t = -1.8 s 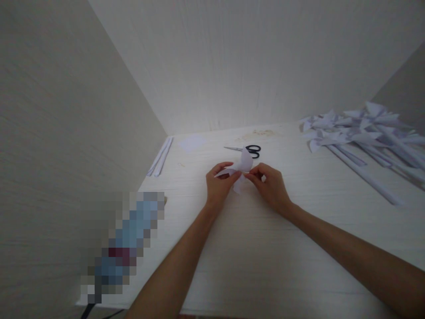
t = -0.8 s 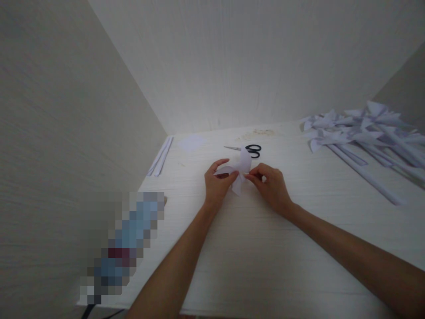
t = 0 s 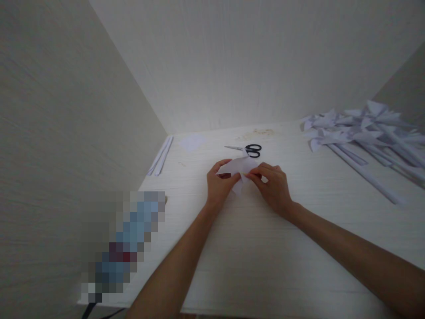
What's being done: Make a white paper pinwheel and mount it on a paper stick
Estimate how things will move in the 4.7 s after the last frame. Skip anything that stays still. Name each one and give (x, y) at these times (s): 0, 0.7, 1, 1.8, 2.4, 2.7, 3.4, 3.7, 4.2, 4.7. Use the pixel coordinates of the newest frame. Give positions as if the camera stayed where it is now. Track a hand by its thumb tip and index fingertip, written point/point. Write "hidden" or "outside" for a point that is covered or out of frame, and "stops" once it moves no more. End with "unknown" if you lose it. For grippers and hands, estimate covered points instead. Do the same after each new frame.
white paper pinwheel sheet: (240, 168) (239, 165) (237, 166) (240, 177) stops
left hand: (242, 175)/(233, 161) (240, 171)/(230, 162) (239, 172)/(226, 160) (240, 174)/(243, 169) (242, 174)/(241, 168) (239, 173)/(239, 167) (240, 173)/(241, 167) (239, 172)/(237, 165) (237, 171)/(234, 167) (237, 172)/(234, 166)

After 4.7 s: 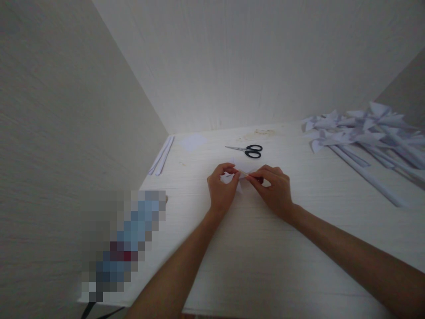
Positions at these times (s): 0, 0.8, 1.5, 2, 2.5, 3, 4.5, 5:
white paper pinwheel sheet: (241, 175) (242, 177) (233, 176) (229, 185) (236, 189) (239, 188) (244, 184) (244, 191)
left hand: (238, 172)/(235, 166) (239, 173)/(236, 167) (219, 165)/(221, 163) (224, 170)/(230, 166) (232, 179)/(233, 170) (233, 179)/(237, 180) (231, 176)/(236, 171) (234, 183)/(241, 187)
right hand: (247, 177)/(250, 180) (249, 174)/(247, 174) (245, 188)/(238, 188) (245, 198)/(237, 201) (249, 177)/(249, 176) (250, 175)/(250, 175) (254, 171)/(254, 169) (247, 178)/(246, 174)

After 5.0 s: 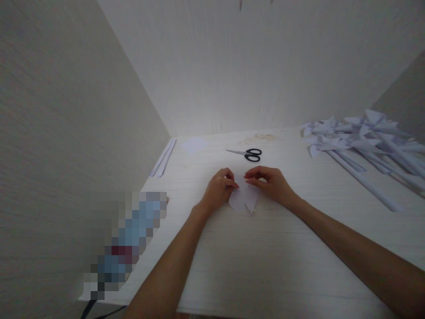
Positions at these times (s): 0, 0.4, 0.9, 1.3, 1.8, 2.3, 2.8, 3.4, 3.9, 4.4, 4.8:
left hand: (233, 186)/(241, 189) (234, 186)/(241, 190) (233, 186)/(241, 185) (219, 177)/(221, 169) (231, 203)/(219, 200) (229, 190)/(230, 194) (237, 194)/(237, 196) (239, 196)/(239, 195) (232, 193)/(231, 197) (237, 194)/(238, 197) (237, 200)/(241, 199)
right hand: (246, 180)/(245, 177) (252, 184)/(241, 185) (248, 191)/(239, 193) (248, 188)/(241, 188) (248, 186)/(243, 180) (245, 183)/(248, 178) (247, 182)/(247, 179) (249, 183)/(243, 180) (246, 188)/(249, 187) (246, 194)/(242, 197) (251, 195)/(245, 197)

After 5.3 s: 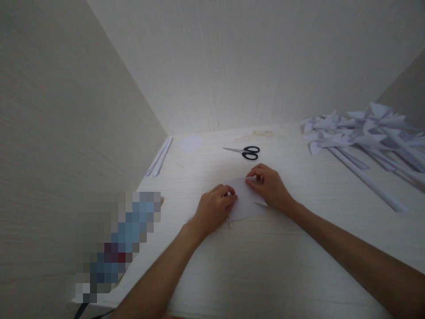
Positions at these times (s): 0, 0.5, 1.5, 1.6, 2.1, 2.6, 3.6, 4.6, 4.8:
left hand: (234, 200)/(237, 202) (233, 201)/(238, 201) (235, 200)/(241, 199) (236, 202)/(243, 199) (237, 204)/(241, 201) (237, 204)/(241, 202) (237, 203)/(241, 202) (238, 195)/(240, 186) (238, 196)/(241, 188)
right hand: (247, 180)/(245, 181) (243, 191)/(238, 197) (251, 200)/(245, 203) (253, 198)/(245, 202) (259, 186)/(248, 190) (263, 193)/(258, 194) (242, 192)/(243, 193) (242, 190)/(245, 186) (243, 190)/(245, 186)

